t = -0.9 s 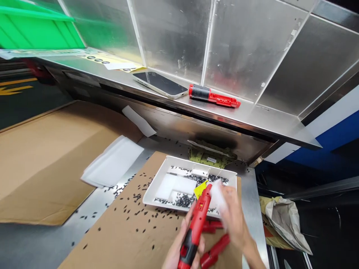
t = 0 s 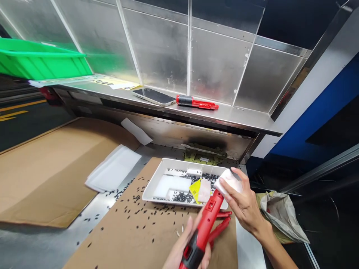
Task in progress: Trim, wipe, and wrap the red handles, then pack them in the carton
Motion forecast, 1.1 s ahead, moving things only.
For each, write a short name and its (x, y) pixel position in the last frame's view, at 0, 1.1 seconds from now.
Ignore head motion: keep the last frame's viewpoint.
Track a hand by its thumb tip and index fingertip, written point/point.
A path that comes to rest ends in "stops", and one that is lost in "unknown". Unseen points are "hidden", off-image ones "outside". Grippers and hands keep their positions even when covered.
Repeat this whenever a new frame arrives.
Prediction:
white wiping cloth: (229, 182) (224, 195)
right hand: (220, 215)/(209, 199) outside/(188, 240)

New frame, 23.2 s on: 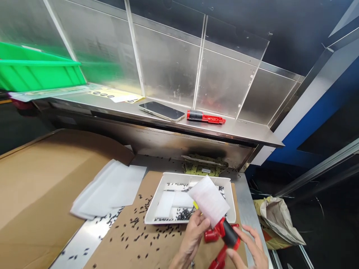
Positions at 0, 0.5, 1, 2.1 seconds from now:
red handle with black grip: (222, 226) (213, 228) outside outside
white foam sleeve: (209, 200) (205, 219) outside outside
left hand: (210, 219)/(211, 206) (218, 259)/(221, 232) outside outside
right hand: (231, 247)/(233, 231) (223, 250)/(228, 233) outside outside

